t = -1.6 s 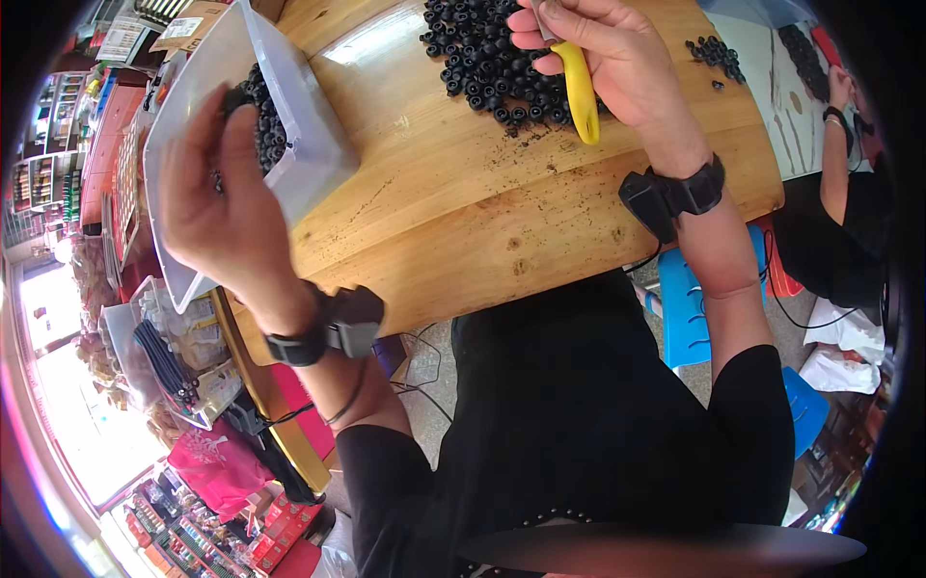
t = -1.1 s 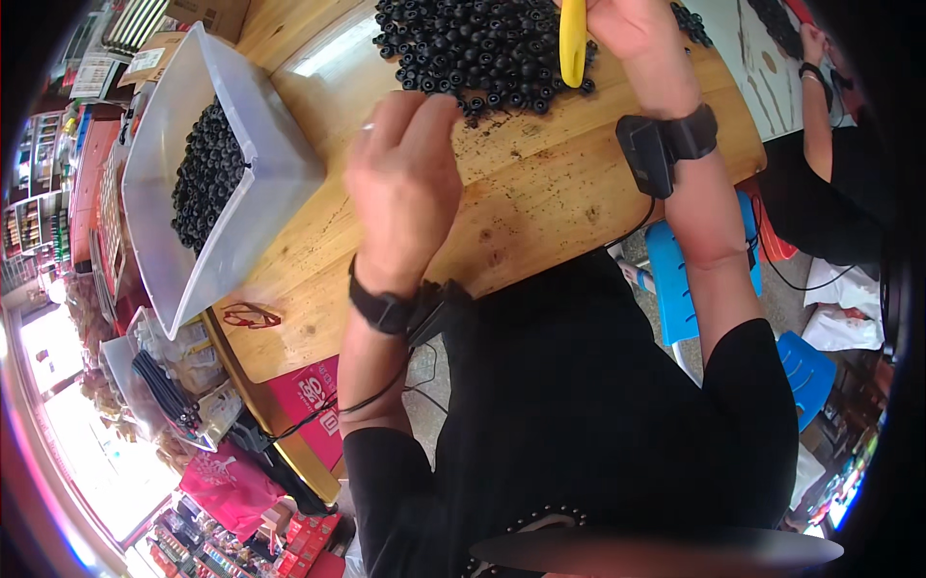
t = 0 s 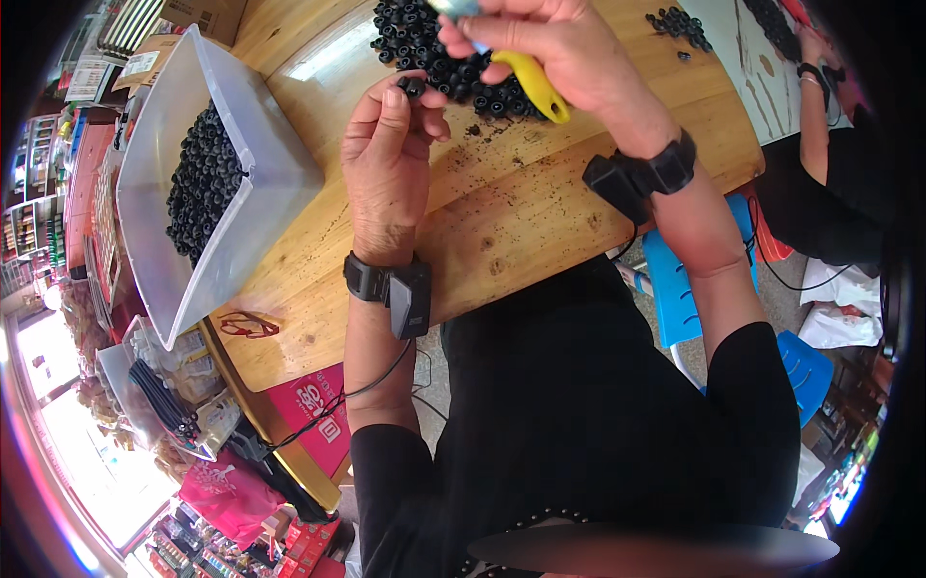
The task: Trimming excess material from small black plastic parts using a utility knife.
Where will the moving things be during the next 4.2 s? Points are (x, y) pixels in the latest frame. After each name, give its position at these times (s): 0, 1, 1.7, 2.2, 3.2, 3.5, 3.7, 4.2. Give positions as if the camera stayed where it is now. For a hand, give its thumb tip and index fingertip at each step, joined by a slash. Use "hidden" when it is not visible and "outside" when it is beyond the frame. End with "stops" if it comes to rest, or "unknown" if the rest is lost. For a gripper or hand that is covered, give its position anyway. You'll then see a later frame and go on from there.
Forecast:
yellow-handled knife: (492, 46) (458, 65) (458, 76) (443, 75) (451, 68) (451, 78) (439, 91) (451, 76)
small black plastic part: (411, 87) (415, 91) (415, 96) (429, 96) (446, 104) (439, 101) stops
left hand: (387, 91)/(417, 74) (382, 97)/(413, 69) (416, 112)/(412, 84) (433, 110)/(422, 84) (446, 120)/(434, 93) (440, 116)/(424, 90) (440, 121)/(421, 97) (438, 120)/(420, 89)
right hand: (469, 18)/(449, 16) (448, 63)/(429, 66) (445, 72)/(428, 65) (445, 86)/(426, 78) (440, 72)/(432, 74) (449, 84)/(430, 80) (444, 95)/(421, 82) (454, 83)/(439, 78)

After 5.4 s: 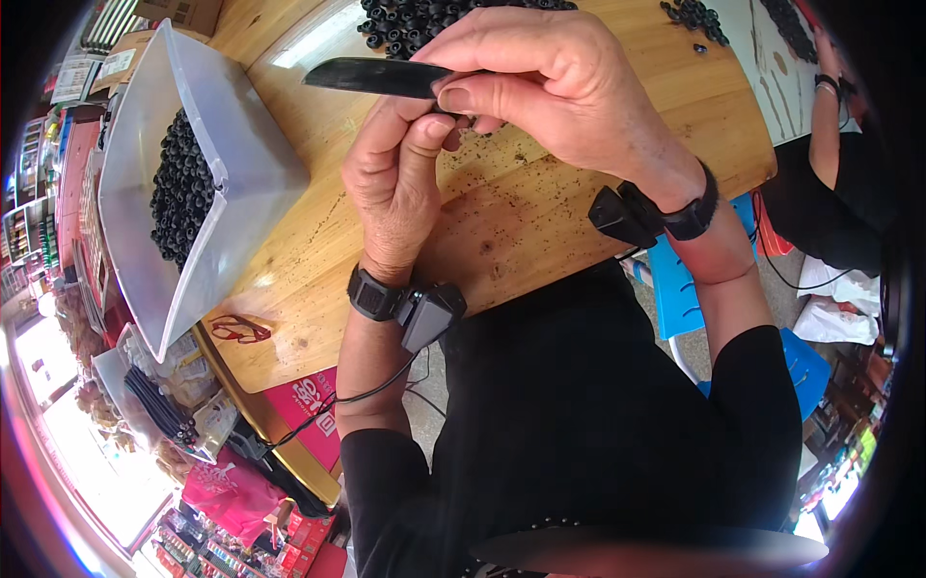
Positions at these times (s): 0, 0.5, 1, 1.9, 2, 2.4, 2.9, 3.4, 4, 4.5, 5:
yellow-handled knife: (446, 84) (449, 88) (483, 43) (479, 43) (488, 37) (479, 33) (495, 19) outside outside (470, 52) (464, 55)
small black plastic part: (441, 108) (449, 114) (447, 112) (420, 116) (394, 123) (376, 128) hidden hidden hidden hidden hidden
small black plastic part: hidden hidden hidden hidden hidden hidden hidden hidden (424, 85) (416, 79) (402, 90)
left hand: (443, 116)/(451, 102) (442, 122)/(454, 103) (445, 118)/(464, 88) (417, 124)/(435, 86) (392, 132)/(411, 87) (373, 148)/(382, 87) (158, 192)/(127, 188) (426, 105)/(419, 94) (434, 101)/(422, 82) (425, 95)/(415, 55) (413, 103)/(386, 72)
right hand: (452, 92)/(426, 81) (456, 101)/(418, 71) (473, 30)/(441, 28) (468, 34)/(432, 30) (477, 18)/(437, 9) (471, 24)/(439, 18) (491, 12)/outside outside outside (458, 52)/(434, 38) (456, 58)/(432, 40)

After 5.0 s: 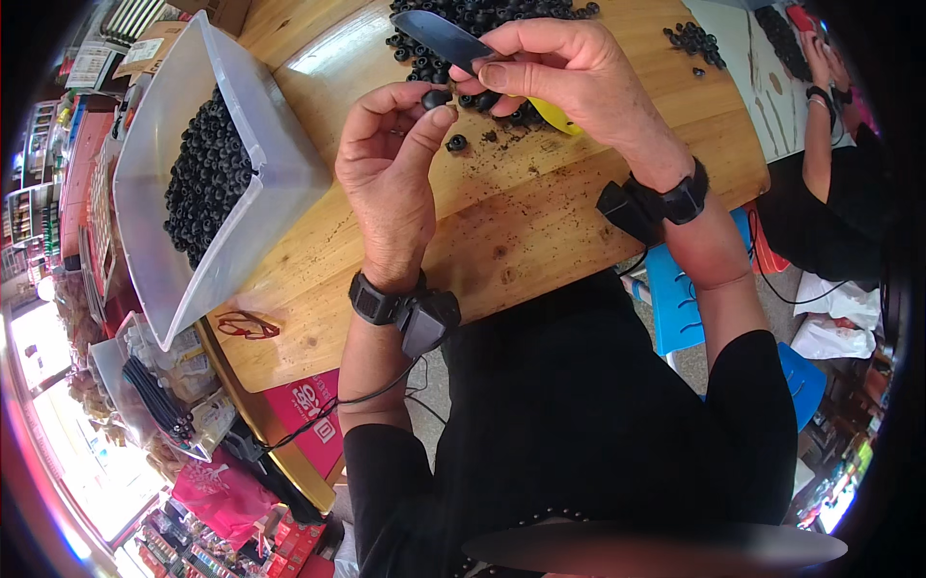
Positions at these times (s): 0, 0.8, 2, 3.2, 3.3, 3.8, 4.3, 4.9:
yellow-handled knife: (493, 72) (497, 67) (464, 88) (460, 66) (450, 72) (460, 88) (450, 101) (467, 70)
small black plastic part: (435, 100) (444, 111) (439, 99) (412, 83) (412, 86) (412, 99) stops
left hand: (444, 112)/(422, 82) (445, 121)/(433, 85) (431, 115)/(430, 86) (393, 87)/(407, 71) (393, 88)/(410, 71) (405, 115)/(414, 91) stops
right hand: (487, 74)/(465, 56) (489, 74)/(469, 61) (466, 90)/(456, 78) (421, 64)/(405, 55) (417, 75)/(403, 67) (444, 95)/(429, 84) (440, 102)/(427, 92) (445, 79)/(430, 70)

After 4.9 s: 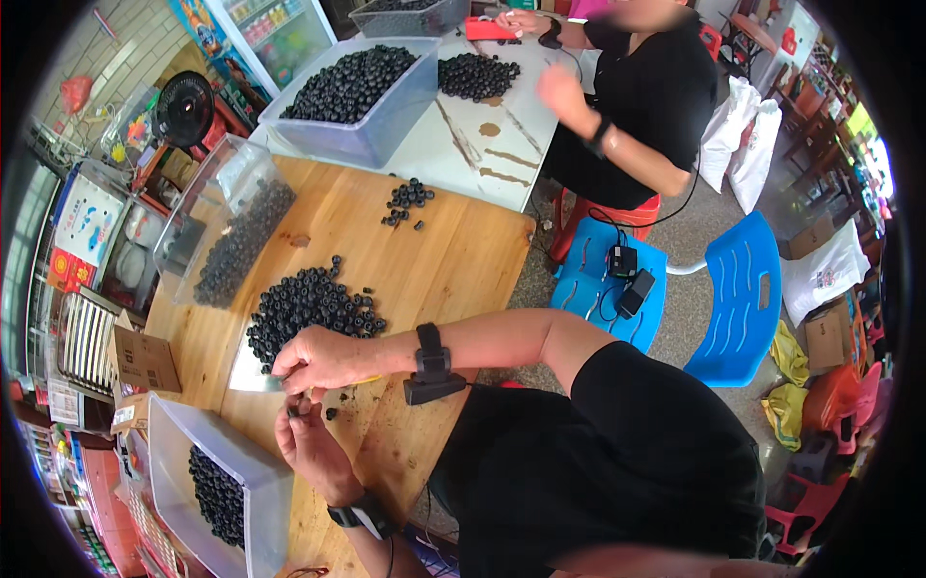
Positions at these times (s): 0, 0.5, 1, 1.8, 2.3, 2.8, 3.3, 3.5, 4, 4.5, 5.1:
yellow-handled knife: (297, 380) (317, 399) (326, 397) (333, 393) (333, 394) (307, 403) stops
small black plastic part: (294, 409) (311, 407) (320, 404) (327, 398) (328, 398) (295, 407) (303, 400) (304, 399) (308, 397) (301, 399) (303, 403)
left hand: (296, 419)/(291, 404) (310, 419)/(302, 397) (314, 418)/(310, 395) (324, 407)/(318, 391) (324, 411)/(319, 393) (295, 417)/(290, 398) (302, 412)/(299, 395) stops
right hand: (290, 394)/(283, 392) (293, 400)/(295, 396) (301, 396)/(302, 394) (311, 389)/(313, 388) (312, 394)/(312, 391) (511, 446)/(505, 448) (502, 455)/(489, 452) (502, 458)/(492, 453) (494, 456)/(484, 454) (485, 474)/(474, 468) (584, 434)/(576, 416)

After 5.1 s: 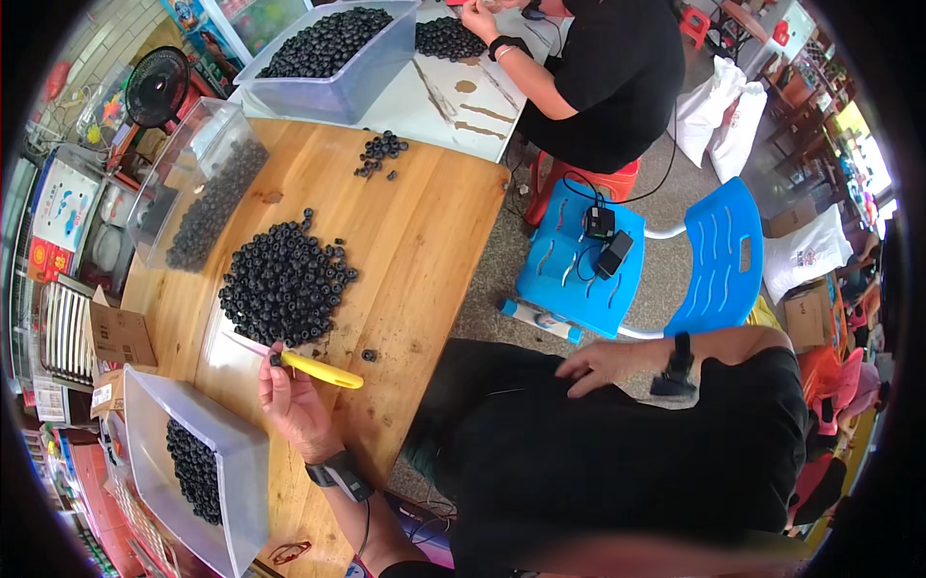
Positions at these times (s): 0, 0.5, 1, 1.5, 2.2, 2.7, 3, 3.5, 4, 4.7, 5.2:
yellow-handled knife: (287, 358) (291, 358) (291, 366) (304, 346) (277, 351) (265, 328) (268, 344) (272, 339) (270, 345) (267, 343) (271, 356)
small black plastic part: (276, 360) (280, 361) (282, 368) (302, 348) (284, 359) (273, 360) (276, 359) (273, 360) (271, 362) (286, 364) (287, 370)
left hand: (276, 371)/(273, 351) (280, 372)/(276, 355) (281, 380)/(276, 362) (302, 360)/(292, 344) (286, 369)/(271, 355) (273, 373)/(266, 355) (275, 371)/(268, 352) (274, 368)/(266, 349) (271, 373)/(268, 351) (285, 368)/(285, 356) (285, 374)/(291, 366)
right hand: (566, 392)/(557, 375) (568, 398)/(570, 396) (557, 397)/(550, 392) (368, 316)/(350, 303) (267, 354)/(261, 356) (263, 325)/(255, 325) (270, 347)/(260, 345) (273, 342)/(258, 338) (274, 349)/(257, 346) (269, 349)/(257, 349) (279, 359)/(264, 360)

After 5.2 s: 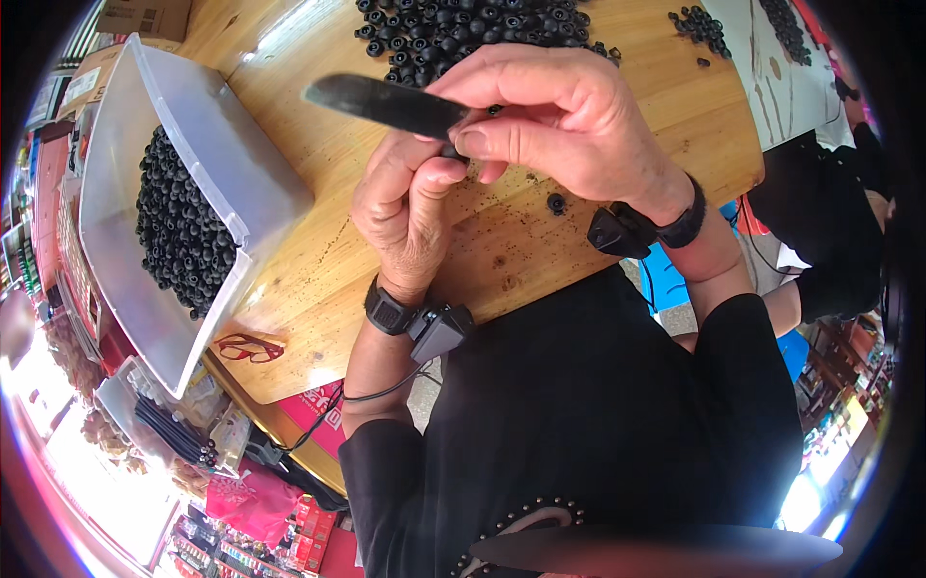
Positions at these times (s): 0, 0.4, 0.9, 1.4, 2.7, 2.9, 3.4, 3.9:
yellow-handled knife: (460, 124) (469, 130) (446, 133) (426, 121) (419, 126) (418, 123) (422, 108) (414, 116)
small black plastic part: (454, 153) (450, 161) (427, 161) hidden hidden hidden hidden hidden
left hand: (455, 163)/(457, 148) (436, 172)/(452, 140) (401, 173)/(421, 145) (371, 154)/(394, 132) (384, 144)/(397, 138) (394, 150)/(398, 128) (377, 141)/(396, 120) (377, 131)/(387, 112)
right hand: (472, 138)/(439, 120) (476, 139)/(437, 116) (460, 150)/(424, 131) (434, 138)/(410, 126) (423, 149)/(396, 143) (422, 141)/(399, 136) (425, 125)/(407, 116) (419, 131)/(405, 115)

